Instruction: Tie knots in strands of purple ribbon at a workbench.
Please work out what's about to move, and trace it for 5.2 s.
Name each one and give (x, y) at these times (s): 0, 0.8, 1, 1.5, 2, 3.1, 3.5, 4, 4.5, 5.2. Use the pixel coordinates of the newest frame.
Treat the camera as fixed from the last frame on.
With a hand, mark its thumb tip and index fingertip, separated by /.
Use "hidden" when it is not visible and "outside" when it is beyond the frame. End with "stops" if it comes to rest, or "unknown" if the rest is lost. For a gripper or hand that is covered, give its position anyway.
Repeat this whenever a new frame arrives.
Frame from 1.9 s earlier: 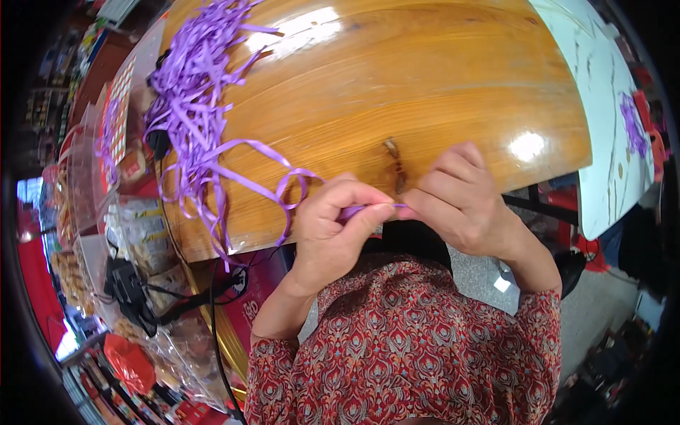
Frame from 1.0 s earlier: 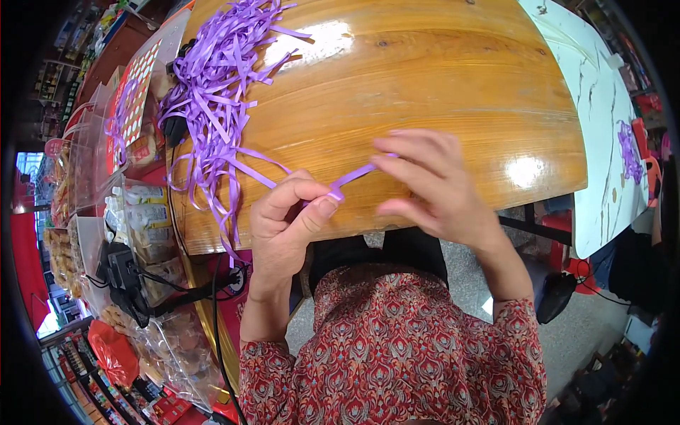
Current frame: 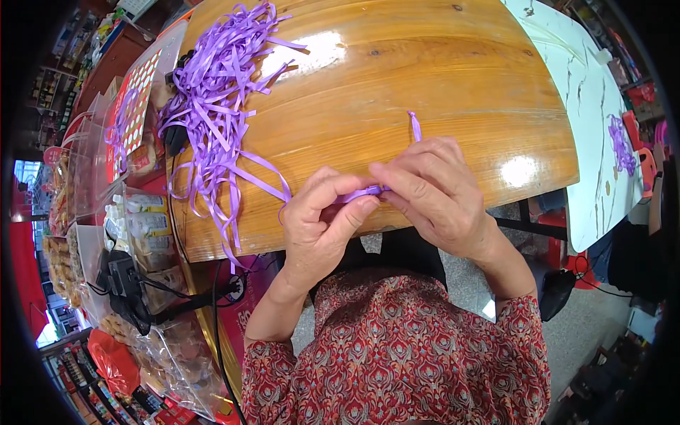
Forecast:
purple ribbon strand: (361, 193) (400, 167) (381, 171) (351, 169) (405, 194) (363, 207) (365, 207) (369, 206) (344, 208) (394, 169)
left hand: (372, 203)/(365, 183) (232, 211)/(229, 206) (210, 204)/(213, 199) (138, 214)/(146, 202) (198, 177)/(211, 171) (344, 213)/(336, 196) (352, 219)/(346, 200) (353, 219)/(359, 197) (350, 218)/(364, 199) (292, 205)/(308, 185)
right hand: (391, 197)/(379, 168) (564, 153)/(565, 150) (567, 160)/(565, 156) (556, 162)/(553, 158) (581, 155)/(578, 137) (380, 201)/(372, 185) (387, 206)/(389, 185) (380, 205)/(377, 188) (362, 216)/(353, 195) (345, 233)/(344, 187)

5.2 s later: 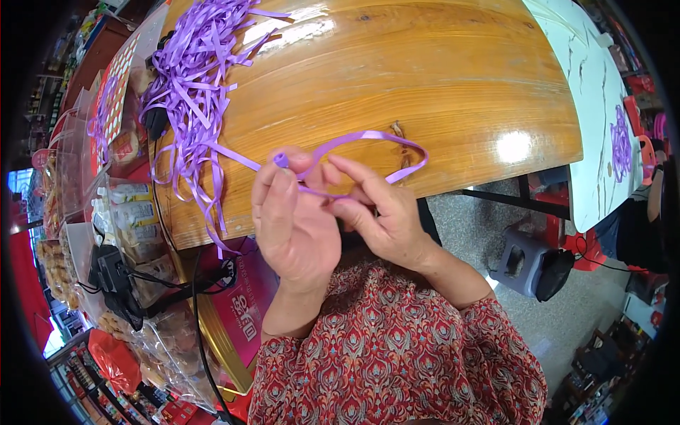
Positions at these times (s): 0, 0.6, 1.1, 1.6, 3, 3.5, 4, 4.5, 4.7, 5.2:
purple ribbon strand: (388, 137) (337, 155) (341, 118) (354, 126) (358, 128) (360, 132) (367, 138) (371, 138) (370, 145) (374, 147)
left hand: (271, 180)/(289, 157) (300, 142)/(308, 129) (364, 145)/(376, 133) (362, 151)/(381, 156) (364, 171)/(360, 154) (368, 177)/(362, 162) (378, 189)/(370, 177) (384, 190)/(377, 180) (390, 199)/(383, 189) (397, 205)/(390, 199)
right hand: (335, 210)/(332, 159) (402, 134)/(383, 123) (397, 134)/(381, 118) (379, 167)/(370, 129) (380, 168)/(376, 149) (382, 173)/(377, 154) (386, 192)/(380, 170) (393, 197)/(388, 165) (392, 209)/(392, 179) (397, 219)/(400, 192)

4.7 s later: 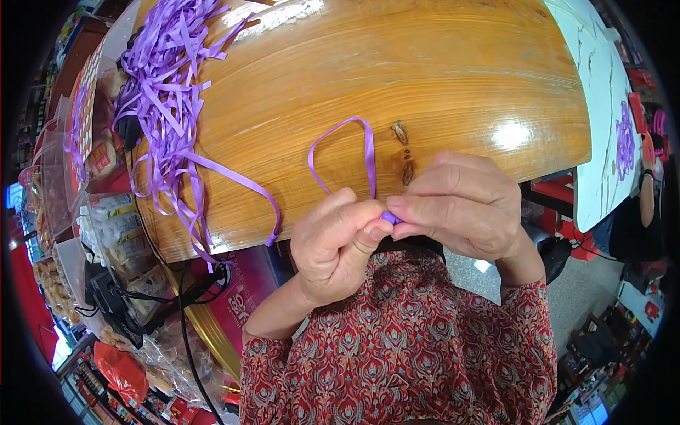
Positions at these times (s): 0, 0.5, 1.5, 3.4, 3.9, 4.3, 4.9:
purple ribbon strand: (371, 170) (374, 168) (377, 153) outside outside stops
purple ribbon strand: (216, 168) (216, 168) (216, 168) (216, 168) (217, 157) (192, 142) (315, 78)
left hand: (393, 221)/(384, 206) (400, 226)/(392, 217) (379, 177)/(393, 179) (371, 196)/(370, 183) (329, 254)/(312, 246) (230, 247)/(178, 232) (246, 139)/(243, 131)
right hand: (394, 231)/(395, 200) (399, 239)/(403, 213) (406, 185)/(397, 156) (486, 1)/outside (218, 167)/(223, 145) (258, 106)/(261, 104) (580, 9)/outside

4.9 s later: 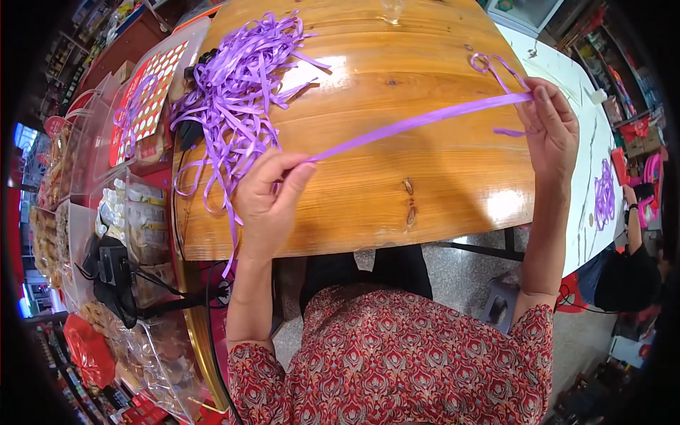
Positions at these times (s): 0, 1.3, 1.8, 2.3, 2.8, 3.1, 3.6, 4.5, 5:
purple ribbon strand: (367, 138) (357, 133) (362, 134) (371, 133) (380, 134) (380, 134) (399, 175) (389, 144) (390, 135)
left hand: (309, 167)/(307, 162) (425, 155)/(413, 116) (422, 175)/(430, 175) (414, 166)/(427, 163) (435, 187)/(439, 164) (441, 199)/(443, 187) (409, 180)/(410, 175) (295, 163)/(294, 162) (249, 170)/(247, 169)
right hand: (539, 90)/(526, 76) (465, 146)/(439, 118) (438, 149)/(437, 112) (434, 181)/(447, 164) (448, 189)/(457, 172) (457, 195)/(461, 180) (514, 189)/(521, 179) (565, 145)/(566, 137) (565, 130)/(566, 121)

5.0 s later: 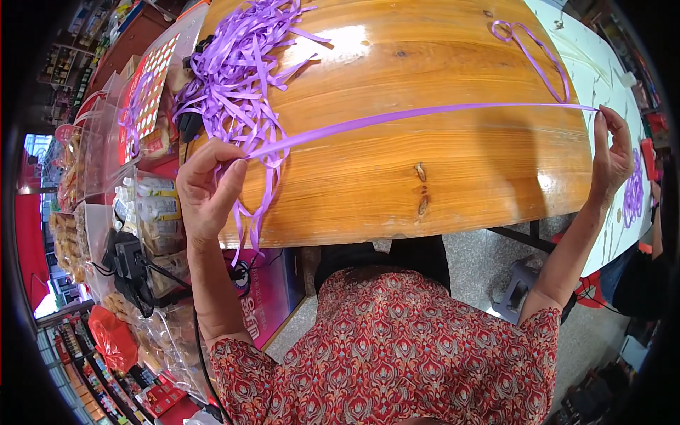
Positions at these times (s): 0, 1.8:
purple ribbon strand: (393, 117) (436, 102)
left hand: (243, 163)/(242, 162) (405, 191)/(406, 181)
right hand: (599, 115)/(601, 106) (439, 204)/(447, 180)

